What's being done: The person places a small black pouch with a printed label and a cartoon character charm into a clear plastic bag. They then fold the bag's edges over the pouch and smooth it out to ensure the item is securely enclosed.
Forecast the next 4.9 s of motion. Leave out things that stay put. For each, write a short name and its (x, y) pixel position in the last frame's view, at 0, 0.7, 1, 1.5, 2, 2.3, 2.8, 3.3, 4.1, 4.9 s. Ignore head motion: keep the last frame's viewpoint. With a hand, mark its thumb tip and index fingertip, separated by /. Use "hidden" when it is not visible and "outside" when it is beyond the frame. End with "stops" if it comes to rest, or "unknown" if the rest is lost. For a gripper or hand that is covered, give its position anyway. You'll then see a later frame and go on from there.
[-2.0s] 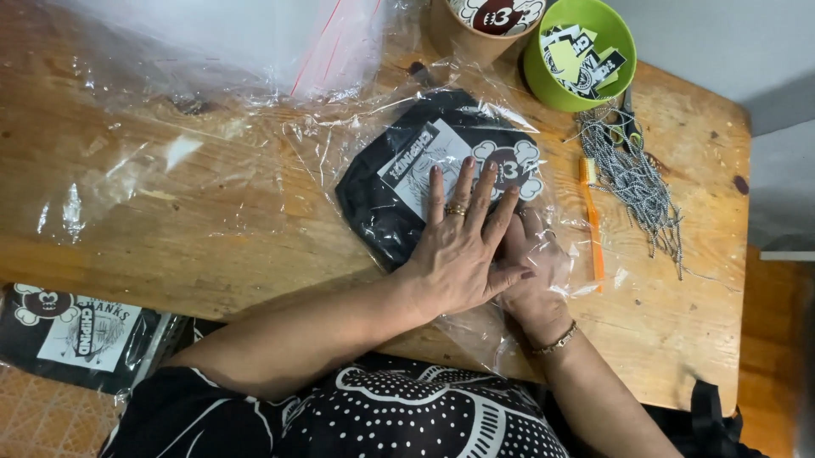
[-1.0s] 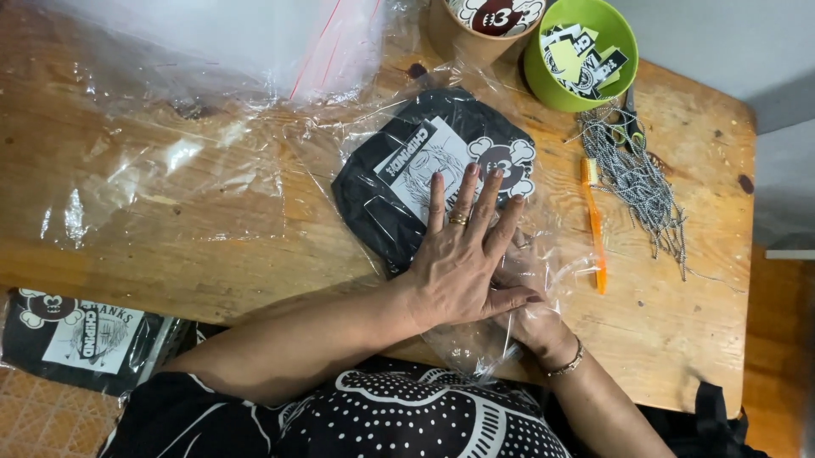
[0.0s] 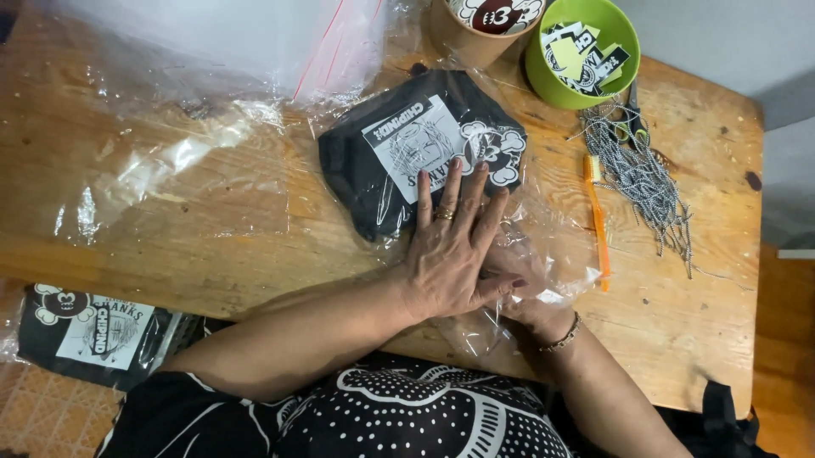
clear plastic bag: (451, 198) (456, 201) (459, 201) (462, 201) (462, 205) (466, 208) stops
left hand: (523, 289)/(507, 185) (525, 289)/(506, 187) (530, 298)/(512, 191) (528, 298)/(508, 195) (525, 282)/(513, 207) (524, 282)/(523, 215) (520, 289)/(505, 213) (518, 300)/(510, 217) (502, 265)/(515, 218) (513, 277)/(507, 236)
right hand: (482, 233)/(487, 216) (486, 239)/(489, 216) (482, 242)/(485, 209) (488, 261)/(487, 218) (545, 307)/(535, 262) (550, 292)/(535, 265) (534, 251)/(531, 240) (533, 210)/(563, 177) (526, 227)/(554, 188) (510, 205)/(538, 165)

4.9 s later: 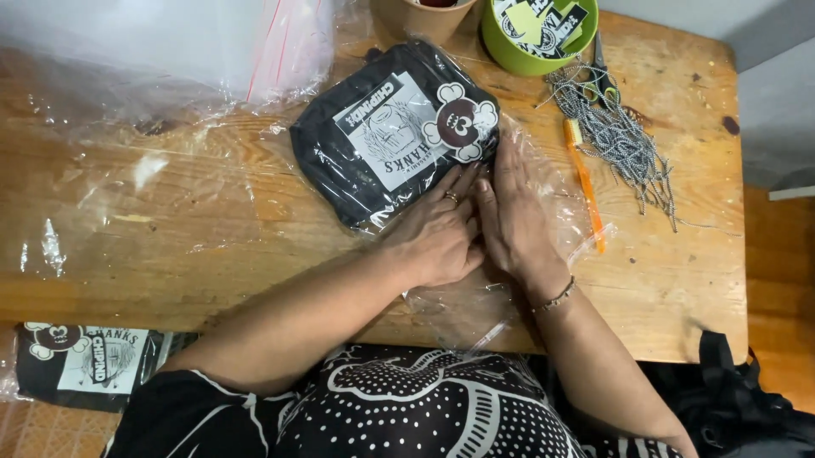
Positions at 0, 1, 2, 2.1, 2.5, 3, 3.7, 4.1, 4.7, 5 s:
left hand: (489, 251)/(481, 211) (492, 280)/(484, 190) (456, 209)/(448, 147) (456, 208)/(448, 146) (474, 230)/(451, 148) (466, 228)/(450, 146) (480, 251)/(474, 166) (473, 257)/(478, 165) (457, 196)/(487, 152) (482, 232)/(495, 177)
right hand: (475, 180)/(500, 135) (479, 194)/(510, 147) (476, 198)/(516, 155) (476, 197)/(517, 154) (474, 200)/(516, 155) (441, 224)/(478, 168) (476, 191)/(509, 147) (468, 207)/(505, 162) (417, 249)/(462, 191) (426, 284)/(471, 211)

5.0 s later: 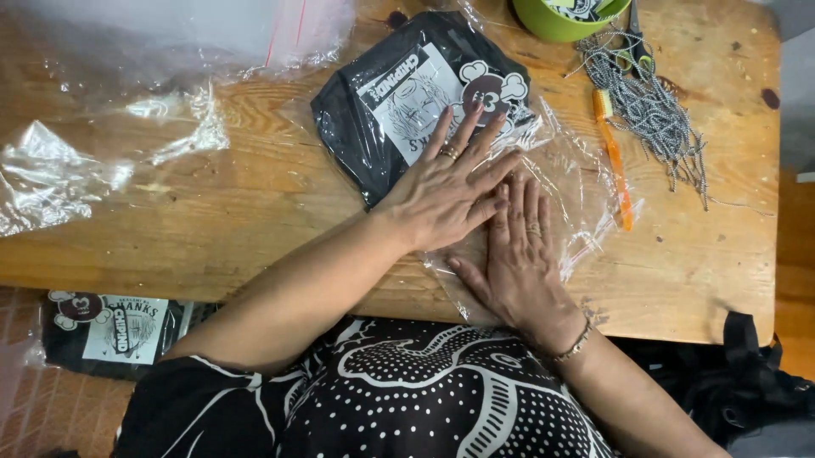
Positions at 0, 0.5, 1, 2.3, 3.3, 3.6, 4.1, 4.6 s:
black pouch with printed label and charm: (416, 104) (416, 110) (416, 110) (429, 129) (431, 164) (445, 167) (462, 174) (458, 183)
clear plastic bag: (462, 160) (463, 165) (463, 168) (477, 156) (450, 121) (455, 121) (465, 131) (461, 148)
left hand: (510, 206)/(525, 149) (507, 209)/(526, 176) (482, 221)/(508, 181) (552, 131)/(563, 75) (428, 23)/(411, 5) (414, 17)/(372, 9) (405, 52)/(406, 47) (389, 40)/(386, 53)
right hand: (450, 259)/(499, 184) (488, 262)/(518, 190) (529, 231)/(565, 179) (614, 108)/(598, 97) (562, 151)/(600, 97) (586, 124)/(620, 86) (618, 111)/(613, 99) (610, 124)/(594, 105)

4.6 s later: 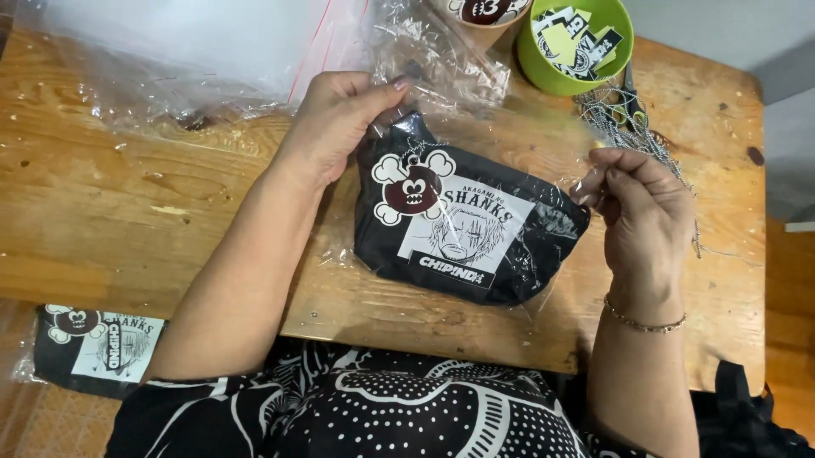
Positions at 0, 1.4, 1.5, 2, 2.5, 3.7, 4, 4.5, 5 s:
black pouch with printed label and charm: (463, 221) (480, 257) (488, 239) (475, 200) (462, 187) (465, 181) (461, 177) stops
clear plastic bag: (469, 191) (480, 246) (485, 231) (473, 200) (461, 187) (464, 181) (459, 175) stops
left hand: (408, 90)/(404, 102) (371, 147)/(383, 127) (367, 184)/(391, 187) (394, 154)/(392, 123) (400, 144)/(366, 124) (462, 166)/(456, 90) (451, 170)/(445, 116) (442, 176)/(443, 123) (436, 178)/(437, 131)
right hand: (609, 176)/(593, 159) (554, 236)/(559, 227) (565, 222)/(567, 207) (567, 164)/(579, 156) (532, 169)/(557, 137) (488, 175)/(525, 120) (473, 185)/(500, 133) (472, 191)/(499, 138) (462, 191)/(495, 145)

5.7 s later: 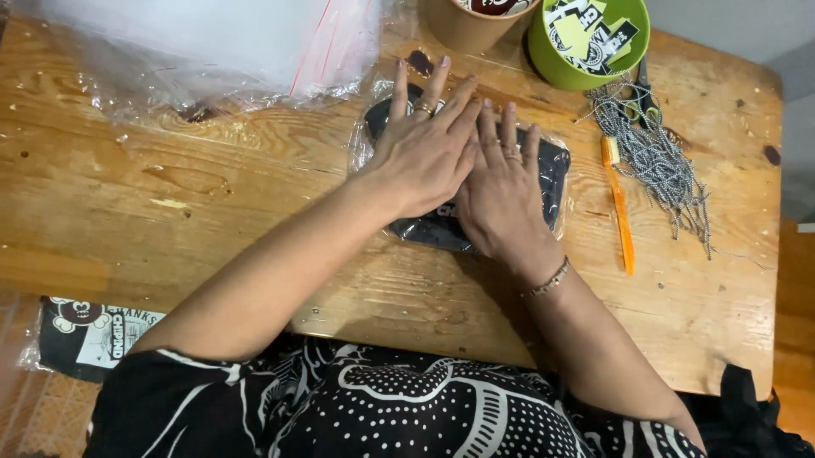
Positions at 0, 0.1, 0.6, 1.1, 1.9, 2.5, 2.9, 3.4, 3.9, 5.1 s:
black pouch with printed label and charm: (461, 176) (463, 176) (469, 174) (467, 176) (467, 176) (456, 170) (451, 183) (461, 218) (460, 215) (456, 233)
clear plastic bag: (460, 174) (462, 174) (467, 172) (464, 173) (463, 175) (455, 170) (448, 183) (458, 218) (457, 215) (450, 230)
left hand: (485, 142)/(483, 97) (490, 148)/(475, 99) (475, 158)/(468, 106) (464, 148)/(464, 105) (470, 197)/(464, 140) (440, 189)/(425, 132) (391, 150)/(352, 117) (428, 158)/(427, 106) (410, 148)/(407, 135) (445, 114)/(455, 99)
right hand: (455, 170)/(468, 115) (450, 169)/(463, 112) (503, 179)/(535, 131) (501, 180)/(536, 132) (476, 195)/(511, 148) (497, 192)/(536, 149) (526, 190)/(544, 164) (465, 161)/(484, 94) (467, 136)/(469, 99) (466, 160)/(465, 122)

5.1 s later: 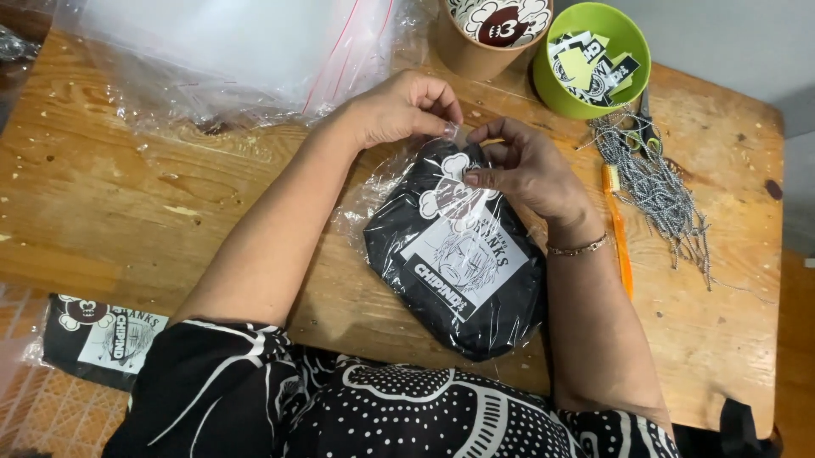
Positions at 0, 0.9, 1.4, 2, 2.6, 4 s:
black pouch with printed label and charm: (456, 252) (453, 254) (454, 255) (452, 257) (448, 255) (463, 212)
clear plastic bag: (451, 248) (448, 250) (449, 250) (447, 252) (444, 250) (462, 211)
left hand: (451, 137)/(460, 123) (428, 147)/(433, 136) (442, 122)/(438, 120) (439, 137)/(425, 139) (440, 133)/(438, 118) (454, 197)/(460, 144)
right hand: (468, 182)/(469, 146) (463, 182)/(460, 144) (467, 188)/(463, 141) (450, 194)/(451, 142) (450, 182)/(449, 185) (453, 211)/(490, 158)

